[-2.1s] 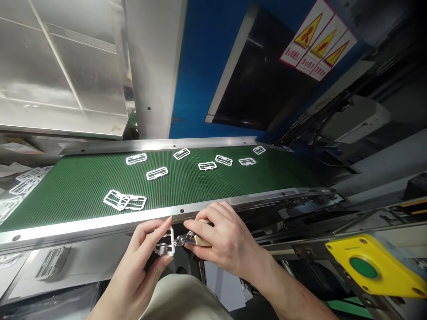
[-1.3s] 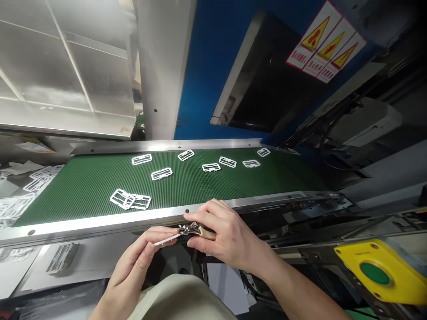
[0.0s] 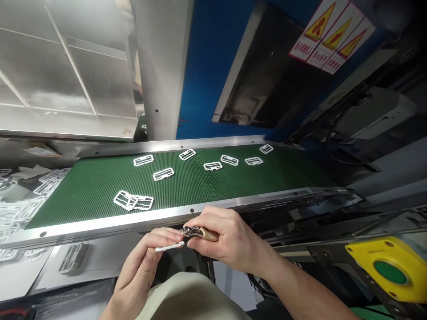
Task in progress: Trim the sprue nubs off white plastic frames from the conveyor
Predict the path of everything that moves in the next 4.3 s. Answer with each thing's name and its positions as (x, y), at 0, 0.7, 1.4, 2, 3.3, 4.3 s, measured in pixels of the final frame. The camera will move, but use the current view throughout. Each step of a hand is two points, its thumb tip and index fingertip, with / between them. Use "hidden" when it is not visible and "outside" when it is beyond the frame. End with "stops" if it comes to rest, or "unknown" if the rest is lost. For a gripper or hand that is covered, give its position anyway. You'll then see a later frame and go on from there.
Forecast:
small cutting pliers with tan handles: (200, 233) (198, 238) (190, 239) (195, 231) (163, 257) (127, 249)
white plastic frame: (169, 246) (170, 245) (166, 246) (158, 247) (128, 252) (104, 280)
left hand: (147, 247)/(169, 246) (148, 248)/(171, 245) (146, 248)/(168, 245) (137, 246)/(159, 249) (106, 269)/(126, 260) (111, 284)/(97, 267)
right hand: (184, 243)/(184, 231) (189, 246)/(193, 226) (187, 238)/(193, 228) (183, 238)/(183, 223) (150, 268)/(152, 247) (112, 261)/(120, 262)

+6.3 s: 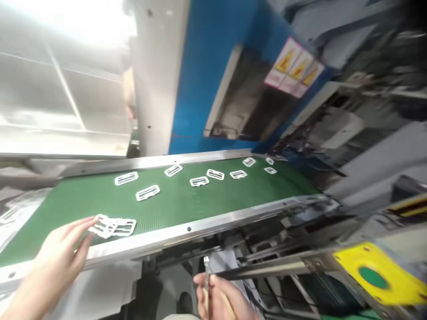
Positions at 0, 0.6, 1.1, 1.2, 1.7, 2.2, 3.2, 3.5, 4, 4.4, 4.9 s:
small cutting pliers with tan handles: (209, 284) (203, 252) (191, 257) (199, 240) (181, 266) (191, 261) (181, 260) (176, 263) (170, 262) (165, 262) (177, 262)
white plastic frame: hidden (95, 236) (161, 265) (159, 263) (164, 286) (154, 270) (149, 269) (149, 269) (145, 268) (141, 268) (139, 283)
right hand: (209, 275)/(195, 282) (187, 263)/(187, 264) (171, 257)/(174, 253) (178, 247)/(180, 243) (171, 262)/(165, 263) (173, 260)/(174, 256) (167, 281)/(167, 250) (164, 275)/(165, 249) (166, 260)/(164, 249) (161, 264)/(160, 254) (166, 270)/(164, 249)

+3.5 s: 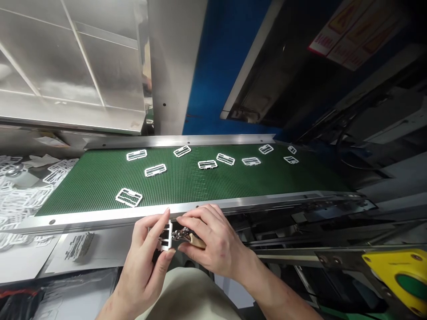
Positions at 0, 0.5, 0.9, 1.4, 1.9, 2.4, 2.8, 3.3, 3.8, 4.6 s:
small cutting pliers with tan handles: (189, 236) (184, 234) (179, 233) (191, 235) (182, 245) (179, 246) (184, 238) (182, 245) (178, 246) (199, 230)
white plastic frame: (165, 236) (160, 235) (157, 234) (155, 246) (156, 251) (156, 252) (148, 252) (149, 254) (151, 254) (140, 255)
left hand: (167, 245)/(168, 211) (162, 242)/(160, 212) (159, 241)/(160, 211) (141, 254)/(165, 242) (149, 262)/(170, 249) (149, 260)/(171, 248) (129, 263)/(161, 246) (137, 264)/(162, 249) (141, 265)/(164, 249) (120, 265)/(154, 249)
right hand: (178, 244)/(179, 222) (180, 232)/(178, 222) (176, 234)/(175, 225) (180, 240)/(179, 222) (173, 247)/(176, 236) (174, 246)/(176, 239) (170, 249)/(165, 236) (174, 247)/(172, 232) (177, 245)/(178, 235) (174, 248)/(170, 233)

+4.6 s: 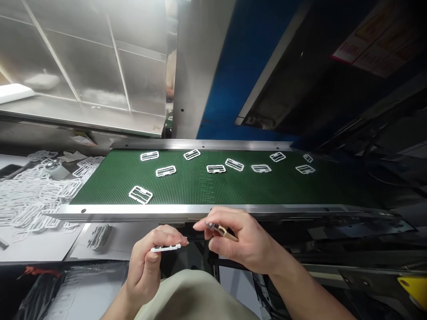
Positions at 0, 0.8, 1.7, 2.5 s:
small cutting pliers with tan handles: (222, 231) (175, 248) (136, 243) (179, 228)
white plastic frame: (165, 248) (148, 257) (112, 257) (94, 233)
left hand: (150, 254)/(177, 245) (131, 261)/(160, 255) (116, 266)/(105, 254) (93, 234)/(88, 235)
right hand: (198, 244)/(193, 231) (157, 262)/(162, 253) (125, 254)/(129, 253) (167, 229)/(169, 230)

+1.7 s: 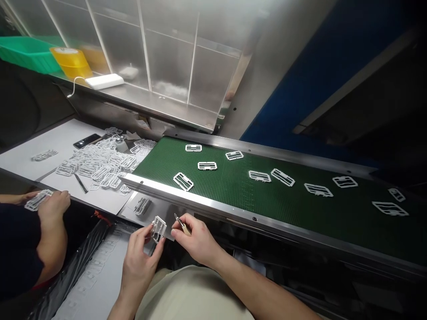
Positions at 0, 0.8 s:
small cutting pliers with tan handles: (183, 226) (221, 226)
white plastic frame: (158, 229) (139, 203)
left hand: (161, 237)/(152, 224) (139, 203)/(135, 203)
right hand: (174, 232)/(176, 232) (210, 223)/(210, 224)

